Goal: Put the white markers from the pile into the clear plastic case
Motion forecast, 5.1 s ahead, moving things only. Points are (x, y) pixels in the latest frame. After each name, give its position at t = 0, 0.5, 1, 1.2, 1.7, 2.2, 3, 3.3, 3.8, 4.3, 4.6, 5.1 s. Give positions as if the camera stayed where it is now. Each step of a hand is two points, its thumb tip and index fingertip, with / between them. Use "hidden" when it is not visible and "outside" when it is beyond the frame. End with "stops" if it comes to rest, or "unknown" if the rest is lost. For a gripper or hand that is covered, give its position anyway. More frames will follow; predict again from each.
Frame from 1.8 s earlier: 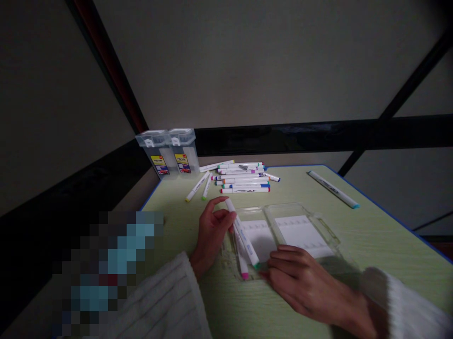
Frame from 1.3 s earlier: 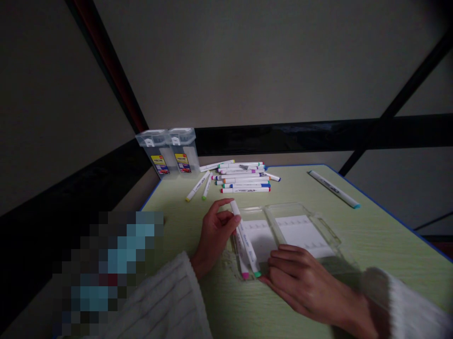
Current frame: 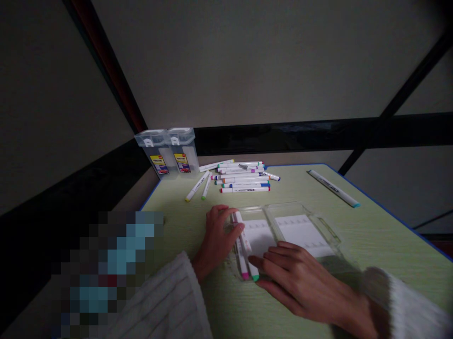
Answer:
right hand: (260, 280)/(252, 271) (259, 284)/(247, 267) (259, 284)/(249, 271) (259, 288)/(251, 277) (259, 287)/(245, 274) (259, 286)/(258, 290) (259, 287)/(250, 272) (259, 287)/(249, 271) (259, 287)/(249, 273) (259, 287)/(249, 274) (259, 287)/(252, 277) (258, 284)/(250, 273)

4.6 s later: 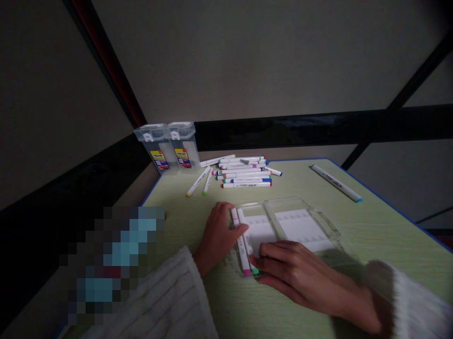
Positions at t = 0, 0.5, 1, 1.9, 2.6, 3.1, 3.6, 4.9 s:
left hand: (242, 226)/(237, 211) (242, 226)/(237, 209) (216, 197)/(213, 193) (202, 194)/(203, 195) (201, 197)/(199, 193) (196, 200)/(196, 191) (190, 195)/(193, 188) (199, 189)/(199, 184)

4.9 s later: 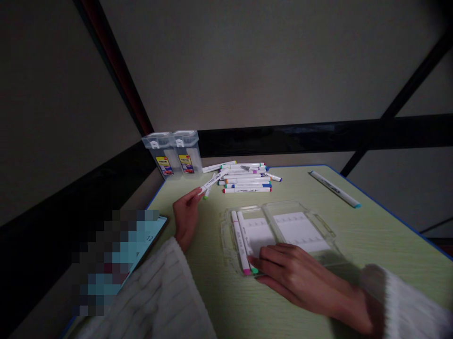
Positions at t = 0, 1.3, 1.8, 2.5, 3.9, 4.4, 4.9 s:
white marker with yellow cap: (209, 184) (222, 184) (224, 185) (225, 186) (240, 193) (241, 196) (244, 205)
left hand: (201, 193)/(202, 188) (206, 195)/(207, 190) (207, 196)/(208, 191) (209, 197)/(209, 192) (218, 200)/(218, 195) stops
right hand: (259, 277)/(251, 270) (259, 277)/(250, 269) (259, 277)/(249, 268) (259, 277)/(250, 269) (257, 279)/(249, 267) (262, 267)/(252, 261) (275, 250)/(260, 243)

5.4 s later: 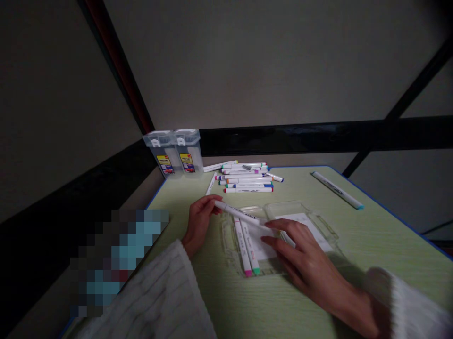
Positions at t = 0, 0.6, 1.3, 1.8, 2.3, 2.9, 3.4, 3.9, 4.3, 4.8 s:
white marker with yellow cap: (246, 218) (245, 227) (244, 234) (245, 237) (250, 240) (252, 236) (255, 239) stops
left hand: (217, 202)/(221, 199) (218, 200)/(223, 200) (223, 201)/(219, 204) (229, 205)/(225, 204) (232, 212)/(235, 203) (238, 216)/(238, 198) (241, 221)/(244, 202) (243, 220)/(248, 207) stops
right hand: (279, 249)/(262, 243) (277, 259)/(259, 252) (270, 273)/(258, 270) (267, 282)/(254, 275) (264, 289)/(253, 270) (267, 281)/(260, 257) (265, 284)/(255, 253) (264, 278)/(256, 256) stops

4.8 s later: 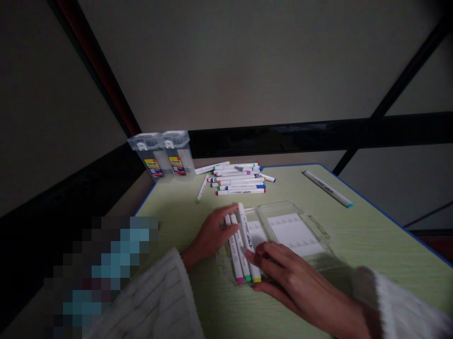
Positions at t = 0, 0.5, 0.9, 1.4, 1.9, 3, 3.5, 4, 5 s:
left hand: (235, 226)/(240, 207) (243, 225)/(239, 202) (245, 227)/(239, 201) (244, 227)/(238, 201) (243, 229)/(237, 205) (237, 223)/(234, 204) (227, 209)/(225, 205) (225, 208)/(221, 204) (229, 212)/(221, 209)
right hand: (257, 288)/(247, 263) (255, 286)/(246, 262) (258, 282)/(245, 262) (257, 288)/(245, 257) (257, 291)/(244, 260) (253, 295)/(241, 270) (254, 295)/(241, 272) (255, 287)/(242, 265) (263, 260)/(251, 238)

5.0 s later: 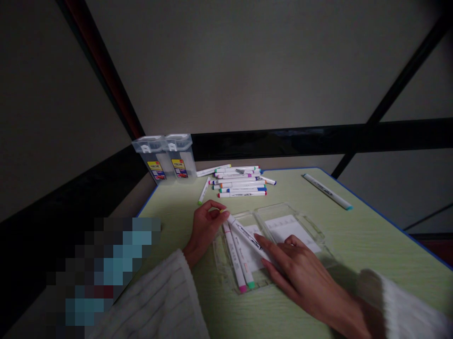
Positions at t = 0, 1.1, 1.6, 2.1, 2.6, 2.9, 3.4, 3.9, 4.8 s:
white marker with yellow cap: (249, 238) (250, 236) (258, 226) (276, 207) (288, 201) (292, 200) (295, 201) (297, 201) (299, 200)
right hand: (265, 261)/(254, 239) (267, 257)/(256, 235) (273, 244)/(264, 226) (286, 226)/(282, 210) (296, 217)/(293, 203) (300, 216)/(298, 204) (303, 216)/(301, 207) (305, 215)/(304, 205) (308, 213)/(306, 205)

